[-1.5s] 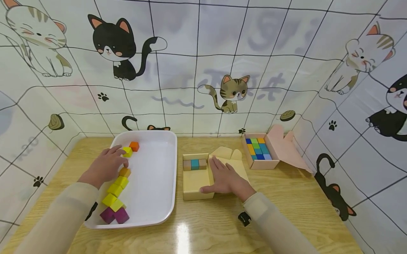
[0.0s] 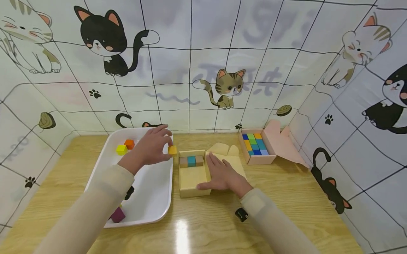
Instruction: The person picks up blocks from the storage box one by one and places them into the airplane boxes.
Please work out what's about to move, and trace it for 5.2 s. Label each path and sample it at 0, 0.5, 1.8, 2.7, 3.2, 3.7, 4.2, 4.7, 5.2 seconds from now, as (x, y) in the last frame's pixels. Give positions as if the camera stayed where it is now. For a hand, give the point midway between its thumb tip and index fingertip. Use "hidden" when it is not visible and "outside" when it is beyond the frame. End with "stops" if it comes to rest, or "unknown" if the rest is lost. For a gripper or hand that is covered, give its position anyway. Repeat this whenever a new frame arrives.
light orange cube: (172, 150) (184, 162) (186, 171) stops
left hand: (173, 152) (185, 162) (186, 165) (179, 153) (141, 140) (124, 147) (121, 149) (120, 151) (123, 151)

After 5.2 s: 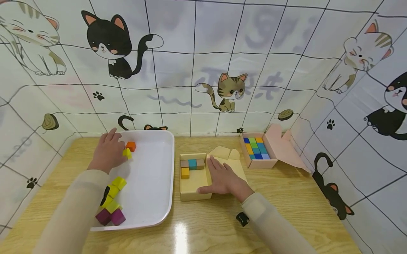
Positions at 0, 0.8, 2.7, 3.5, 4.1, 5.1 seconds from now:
yellow cube: (127, 153) (165, 151) (193, 171) stops
left hand: (124, 153) (163, 151) (193, 169) (188, 161) (143, 147) (129, 149)

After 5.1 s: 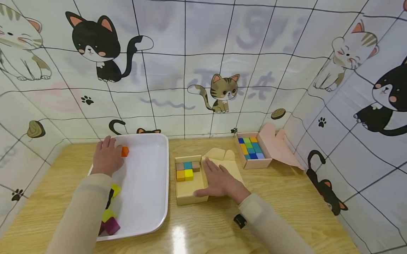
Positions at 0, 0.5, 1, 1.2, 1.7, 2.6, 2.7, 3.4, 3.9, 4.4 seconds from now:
red-orange cube: (125, 151) (125, 154) (127, 159) (130, 159) (147, 154) (188, 160) (193, 163) (196, 165) (196, 169) (196, 170)
left hand: (121, 154) (120, 153) (124, 161) (128, 161) (146, 155) (188, 161) (191, 163) (196, 169) stops

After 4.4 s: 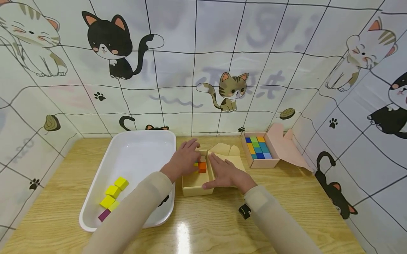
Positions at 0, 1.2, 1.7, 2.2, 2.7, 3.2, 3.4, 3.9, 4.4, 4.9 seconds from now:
yellow cube: (121, 183) (121, 183) (121, 183) (122, 183) (123, 182) (125, 181) (124, 181) (128, 171) (151, 160) (180, 161)
left hand: (200, 165) (126, 167) (121, 179) (122, 179) (123, 180) (124, 181) (124, 181) (128, 172) (150, 160) (179, 161)

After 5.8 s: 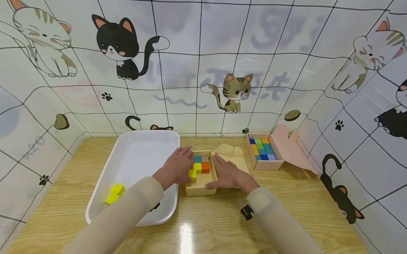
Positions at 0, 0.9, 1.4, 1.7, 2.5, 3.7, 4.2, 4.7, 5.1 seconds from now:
yellow cube: (118, 190) (118, 190) (118, 190) (118, 190) (118, 190) (119, 188) (121, 182) (139, 167) (163, 161)
left hand: (193, 174) (194, 171) (178, 162) (155, 162) (121, 186) (120, 190) (120, 184) (138, 169) (163, 162)

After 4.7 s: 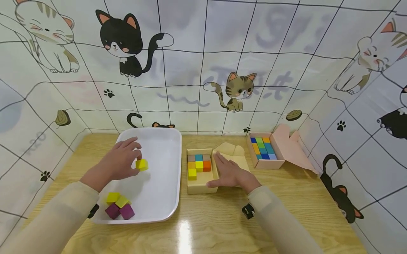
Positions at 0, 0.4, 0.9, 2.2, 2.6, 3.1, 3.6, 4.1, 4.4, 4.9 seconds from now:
yellow cube: (142, 164) (166, 159) (191, 163) (200, 172) stops
left hand: (140, 167) (165, 160) (191, 163) (201, 169) (201, 170) (195, 161) (149, 165) (117, 196) (113, 203) (115, 198)

